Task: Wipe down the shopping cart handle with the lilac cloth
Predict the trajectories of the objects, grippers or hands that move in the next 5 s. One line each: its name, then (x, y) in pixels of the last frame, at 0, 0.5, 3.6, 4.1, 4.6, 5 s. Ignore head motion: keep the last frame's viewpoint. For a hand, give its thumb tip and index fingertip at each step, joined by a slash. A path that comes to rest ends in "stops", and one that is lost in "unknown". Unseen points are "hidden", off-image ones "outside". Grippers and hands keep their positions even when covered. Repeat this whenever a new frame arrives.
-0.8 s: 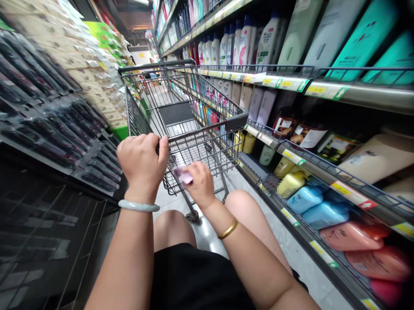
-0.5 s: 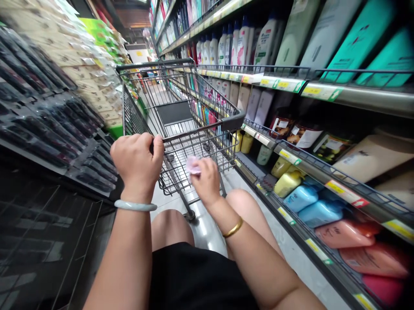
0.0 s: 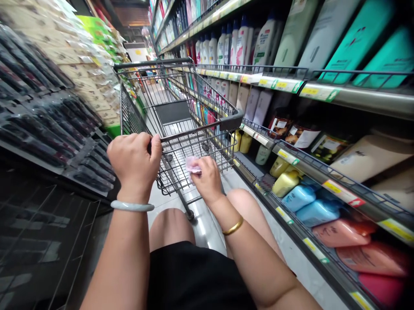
lilac cloth: (193, 165) (207, 161) (173, 181) (204, 155) (209, 152) (203, 154)
right hand: (201, 167)/(198, 163) (214, 161)/(213, 155) (178, 163)/(179, 165) (213, 150)/(218, 147) (214, 152)/(218, 148) (207, 156)/(209, 150)

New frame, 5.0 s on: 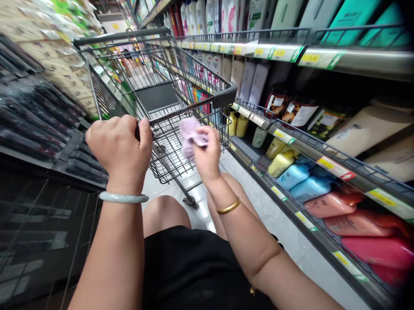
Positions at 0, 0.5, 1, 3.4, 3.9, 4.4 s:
lilac cloth: (191, 137) (194, 134) (193, 123) hidden (154, 118) hidden
gray wire shopping cart: (162, 110) (165, 110) (143, 103) (74, 137) (70, 133) (71, 128)
left hand: (146, 122)/(140, 135) (143, 121)/(138, 137) (139, 125)/(140, 142) (98, 138)/(111, 152) (96, 139)/(106, 152) (90, 137)/(94, 154)
right hand: (197, 139)/(198, 132) (198, 139)/(198, 134) (193, 128)/(192, 119) unknown

